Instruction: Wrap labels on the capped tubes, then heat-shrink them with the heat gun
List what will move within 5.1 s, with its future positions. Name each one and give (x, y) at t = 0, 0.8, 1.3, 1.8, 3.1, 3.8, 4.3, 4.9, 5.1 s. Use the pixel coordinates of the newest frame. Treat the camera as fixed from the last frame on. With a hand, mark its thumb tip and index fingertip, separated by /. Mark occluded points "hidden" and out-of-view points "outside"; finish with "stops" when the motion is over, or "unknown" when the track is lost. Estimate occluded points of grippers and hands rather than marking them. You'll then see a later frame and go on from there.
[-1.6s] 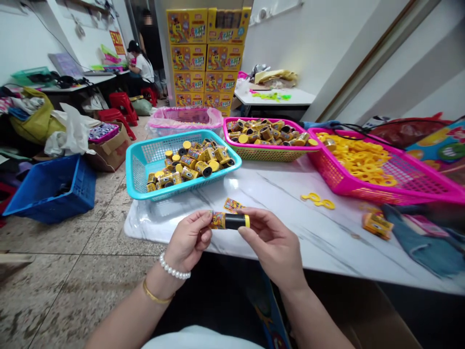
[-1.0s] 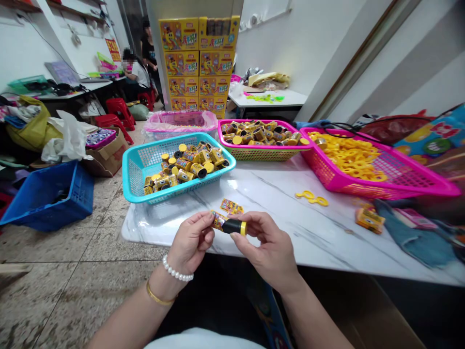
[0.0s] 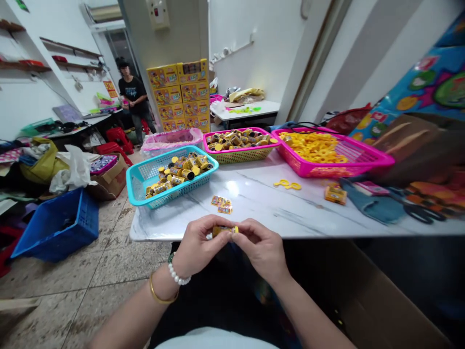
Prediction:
black tube with yellow cap: (227, 231) (235, 224) hidden hidden (170, 35) (179, 79) (177, 109) (177, 129) (178, 132)
yellow printed label sleeve: (219, 231) (232, 223) hidden hidden (169, 37) (178, 78) (176, 108) (174, 128) (176, 132)
left hand: (233, 233)/(233, 227) (245, 213)/(238, 223) (177, 239)/(191, 223) (173, 249)/(191, 232) (167, 17)/(169, 60) (175, 63)/(179, 96) (179, 89)/(178, 119) (173, 113)/(179, 130) (176, 117)/(182, 125)
right hand: (231, 234)/(230, 229) (240, 228)/(237, 219) unknown

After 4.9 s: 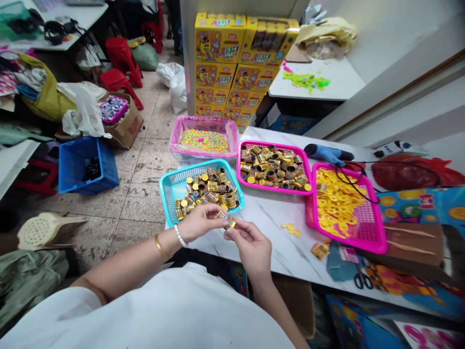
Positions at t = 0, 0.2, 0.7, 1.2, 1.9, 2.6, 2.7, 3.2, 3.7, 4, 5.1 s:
black tube with yellow cap: (228, 221) (228, 220) (227, 219) (224, 229) (208, 248) (208, 255) (209, 255) (207, 262) (203, 258) (201, 255) (190, 191)
yellow printed label sleeve: (226, 219) (226, 219) (226, 218) (223, 227) (207, 244) (208, 253) (211, 250) (207, 259) (203, 255) (202, 252) (192, 191)
turquoise basket of tubes: (201, 192) (201, 192) (201, 192) (201, 192) (201, 192) (201, 192) (201, 192) (201, 192) (201, 192) (201, 192) (191, 192)
left hand: (232, 223)/(229, 217) (233, 227)/(234, 216) (232, 227)/(233, 220) (229, 230)/(224, 228) (220, 226)/(209, 242) (221, 240)/(210, 247) (220, 240)/(211, 248) (216, 246)/(210, 254) (211, 245)/(206, 252) (211, 243)/(204, 252) (165, 205)/(165, 207)
right hand: (229, 227)/(232, 218) (232, 223)/(232, 220) (233, 223)/(229, 223) (230, 230)/(228, 232) (216, 250)/(217, 247) (217, 255)/(216, 252) (216, 257)/(214, 254) (216, 260)/(212, 260) (210, 260)/(206, 257) (207, 256)/(202, 256) (239, 222)/(244, 223)

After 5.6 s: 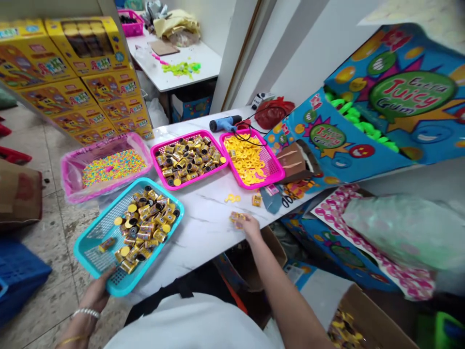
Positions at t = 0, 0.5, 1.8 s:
small bunch of label sleeves: (238, 219) (268, 192) (239, 206)
turquoise basket of tubes: (131, 235) (141, 254) (146, 251)
left hand: (118, 266)/(116, 259) (130, 286)/(125, 283) (109, 252)/(116, 252)
right hand: (236, 213)/(237, 212) (267, 200)/(269, 201) (188, 243)/(196, 252)

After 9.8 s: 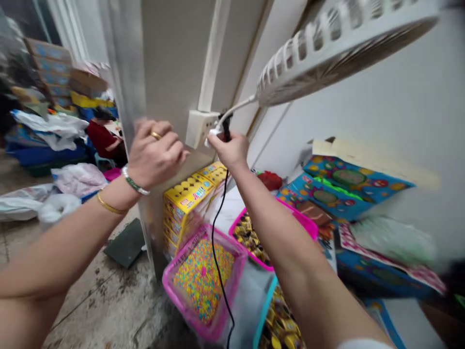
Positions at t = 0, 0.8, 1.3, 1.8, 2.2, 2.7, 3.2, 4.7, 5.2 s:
small white fan: (341, 50) (346, 147) (237, 196) (232, 205) stops
black power plug with cord: (225, 126) (277, 184) (227, 213) (228, 218) (234, 170) (217, 146) (218, 129) (208, 128) (208, 128)
left hand: (189, 155)/(179, 153) (194, 167)/(182, 156) (192, 168)/(177, 157) (192, 169)/(181, 158) (192, 167)/(183, 161) (191, 167)/(178, 166) (187, 171)/(184, 164) unknown
right hand: (209, 135)/(219, 144) (265, 182)/(267, 190) (218, 206)/(220, 206) (224, 212)/(226, 212) (242, 176)/(240, 176) (220, 148)/(218, 146) (220, 134)/(219, 141) unknown

